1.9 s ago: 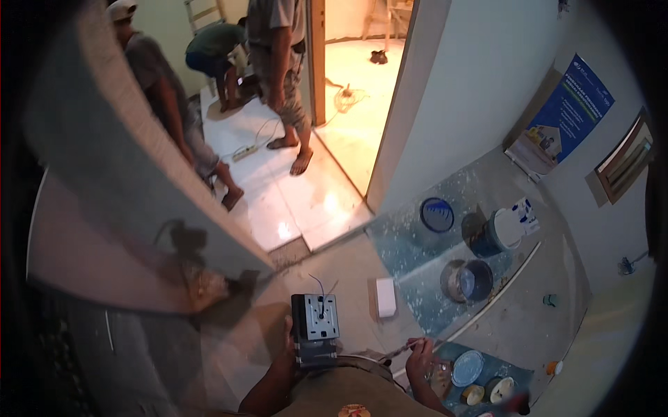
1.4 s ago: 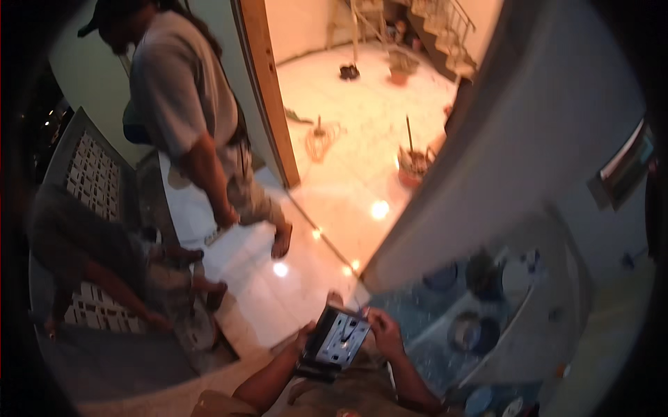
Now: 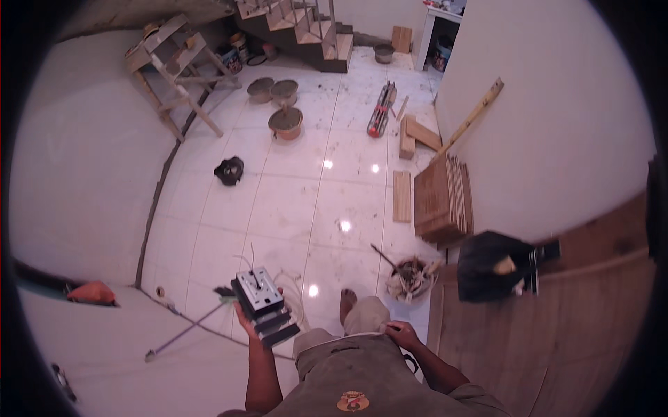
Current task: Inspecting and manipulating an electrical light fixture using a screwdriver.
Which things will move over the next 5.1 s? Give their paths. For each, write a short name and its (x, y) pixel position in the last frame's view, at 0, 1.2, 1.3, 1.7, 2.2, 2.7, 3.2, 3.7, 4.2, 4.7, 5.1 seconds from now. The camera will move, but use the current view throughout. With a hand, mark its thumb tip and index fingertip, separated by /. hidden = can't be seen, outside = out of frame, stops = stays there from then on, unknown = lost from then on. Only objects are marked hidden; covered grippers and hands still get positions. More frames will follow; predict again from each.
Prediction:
black wall light fixture with metal back plate: (263, 304) (323, 54) (329, 44) (355, 25) (372, 15) (392, 3) (392, 3) (389, 7) (385, 7) outside (340, 4)
clear-handled screwdriver: hidden hidden hidden hidden hidden hidden hidden hidden hidden (371, 1) outside
black smartphone: hidden hidden hidden hidden hidden hidden outside (431, 4) outside outside hidden
left hand: (232, 303)/(255, 280) (307, 46)/(321, 48) (316, 36)/(330, 40) (346, 20)/(358, 24) (365, 9)/(375, 14) outside/(394, 4) outside/(395, 5) (381, 1)/(390, 7) (376, 2)/(384, 8) outside (342, 3)/(330, 6)
right hand: (386, 329)/(384, 325) (363, 107)/(364, 111) (369, 115)/(370, 120) (374, 86)/(374, 89) (392, 54)/(392, 57) (409, 33)/(408, 34) (426, 15)/(427, 18) (440, 18)/(438, 18) (425, 6)/(428, 6) (372, 0)/(369, 3) outside/(339, 1)

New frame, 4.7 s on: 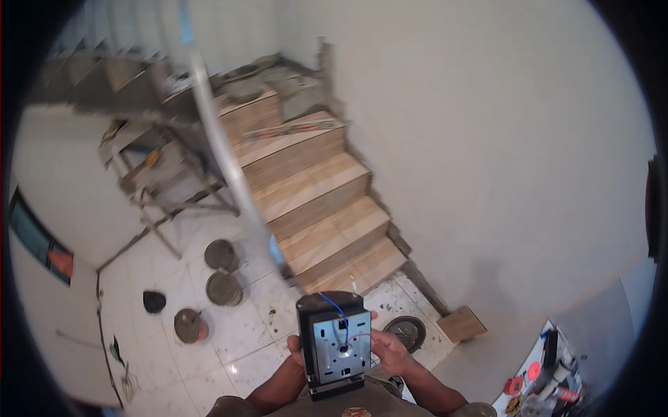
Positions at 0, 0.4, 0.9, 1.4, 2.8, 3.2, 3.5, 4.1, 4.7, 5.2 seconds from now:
black wall light fixture with metal back plate: (336, 344) (186, 338) (128, 368) (102, 379) hidden hidden hidden hidden hidden hidden
clear-handled screwdriver: (365, 336) (235, 292) (133, 341) (99, 351) hidden hidden hidden hidden hidden hidden
left hand: (285, 339)/(360, 309) (161, 357)/(177, 318) (123, 390)/(119, 362) (104, 398)/(97, 376) unknown
right hand: (366, 341)/(354, 336) (242, 306)/(237, 298) (138, 340)/(133, 334) (101, 348)/(98, 346) unknown

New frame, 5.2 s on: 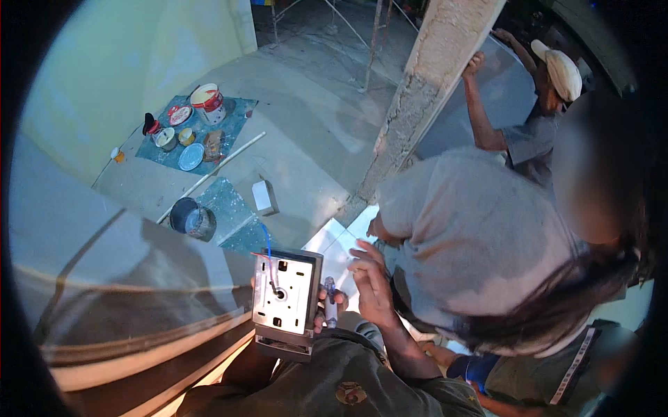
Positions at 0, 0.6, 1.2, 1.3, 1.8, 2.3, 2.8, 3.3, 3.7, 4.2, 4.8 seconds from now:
black wall light fixture with metal back plate: (286, 302) (282, 142) (272, 102) (268, 98) (263, 73) (240, 52) (234, 33) (239, 18) (227, 20) (212, 17) (207, 23)
clear-handled screwdriver: (330, 294) (317, 131) (307, 98) (301, 93) (283, 66) (256, 45) (247, 28) (247, 13) (235, 15) (219, 11) (210, 15)
left hand: (272, 275)/(323, 295) (277, 128)/(310, 124) (275, 94)/(297, 102) (272, 90)/(293, 96) (261, 69)/(277, 69) (239, 49)/(253, 46) (233, 33)/(245, 30) (227, 23)/(243, 14) (217, 23)/(232, 16) (200, 22)/(210, 17) (201, 25)/(201, 27)
right hand: (359, 274)/(352, 268) (412, 194)/(402, 195) (320, 95)/(313, 86) (312, 90)/(305, 83) (290, 70)/(285, 68) (264, 48)/(258, 46) (251, 30)/(247, 28) (245, 21)/(243, 22) (234, 21)/(233, 23) (213, 24)/(214, 27) (205, 18)/(207, 19)

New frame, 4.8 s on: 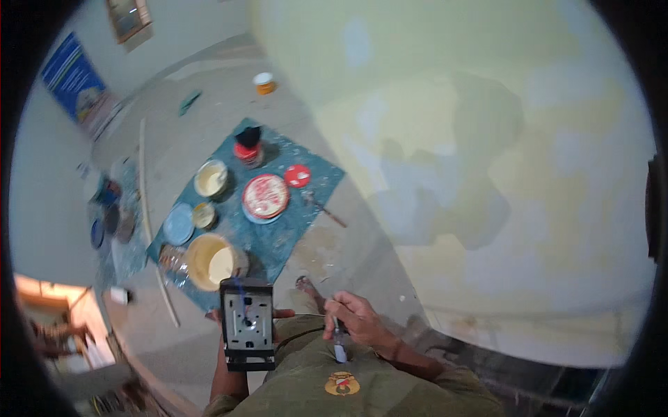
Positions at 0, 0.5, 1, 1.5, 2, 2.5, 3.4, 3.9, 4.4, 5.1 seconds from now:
black wall light fixture with metal back plate: (248, 323) (250, 298) (240, 285) (242, 264) (261, 252) (274, 246) (279, 232) (284, 231) (293, 233) (296, 233)
clear-handled screwdriver: (338, 332) (362, 310) (491, 281) (480, 320) (496, 283) (501, 278) (510, 262) (508, 239) (462, 176) hidden
left hand: (208, 305)/(269, 291) (214, 274)/(270, 274) (219, 258)/(270, 275) (234, 233)/(271, 260) (246, 210)/(296, 235) (249, 199)/(311, 223) (246, 191)/(310, 223) (253, 187)/(317, 218) (248, 200)/(320, 217) (246, 207)/(311, 201)
right hand: (333, 305)/(331, 314) (374, 304)/(359, 302) (491, 285)/(496, 277) (479, 325)/(485, 313) (498, 286)/(500, 278) (508, 276)/(509, 268) (515, 263)/(520, 250) (517, 242)/(517, 225) (476, 179)/(459, 160) (496, 196)/(497, 170)

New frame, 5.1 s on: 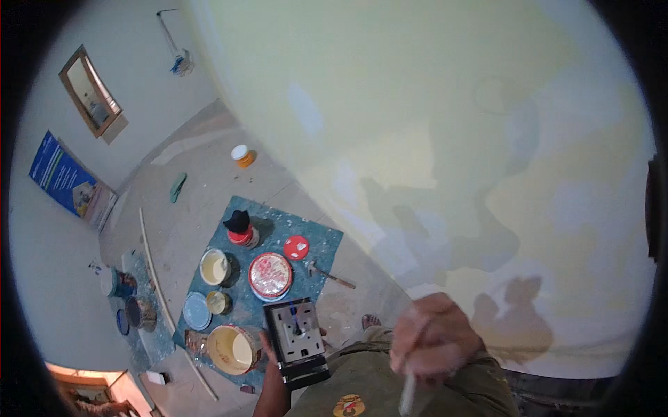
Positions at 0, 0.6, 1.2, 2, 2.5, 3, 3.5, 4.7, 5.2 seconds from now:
black wall light fixture with metal back plate: (296, 342) (292, 340) (298, 343) (299, 351) (301, 345) (297, 347) (297, 344) (317, 343) (311, 344)
clear-handled screwdriver: hidden hidden hidden (506, 297) (558, 304) (554, 311) (556, 312) (506, 313) (511, 324)
thin pencil: (408, 392) (411, 404) outside (499, 295) (566, 291) (563, 297) (563, 303) hidden (354, 313)
left hand: (251, 332)/(302, 312) (248, 324)/(303, 315) (260, 329)/(310, 323) (257, 332)/(313, 328) (262, 317)/(324, 325) (257, 316)/(320, 328) (265, 307)/(323, 324) (283, 308)/(351, 317) (277, 305)/(347, 325)
right hand: (403, 363)/(398, 352) (403, 416)/outside (467, 325)/(470, 311) (499, 287)/(507, 280) (560, 285)/(572, 277) (560, 289)/(570, 283) (565, 290)/(572, 284) (517, 301)/(510, 293) (531, 309)/(513, 308)

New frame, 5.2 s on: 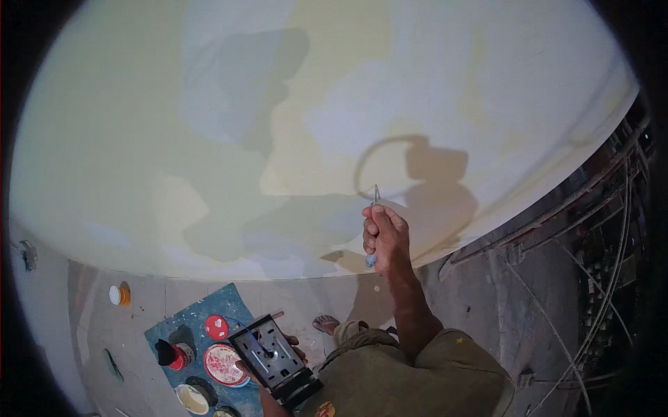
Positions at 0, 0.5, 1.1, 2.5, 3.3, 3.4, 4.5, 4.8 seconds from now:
black wall light fixture with metal back plate: (273, 361) hidden hidden (265, 378) (264, 383) (264, 385) (256, 380) (259, 375)
clear-handled screwdriver: (374, 226) (380, 228) (382, 226) (290, 333) (314, 349) (314, 350) (306, 352) (303, 345)
right hand: (378, 205)/(365, 215) (382, 206)/(373, 216) (385, 197)/(375, 210) (290, 340)/(290, 336) (324, 357)/(304, 347) (324, 356)/(304, 347) (326, 360)/(299, 347) (318, 354)/(295, 339)

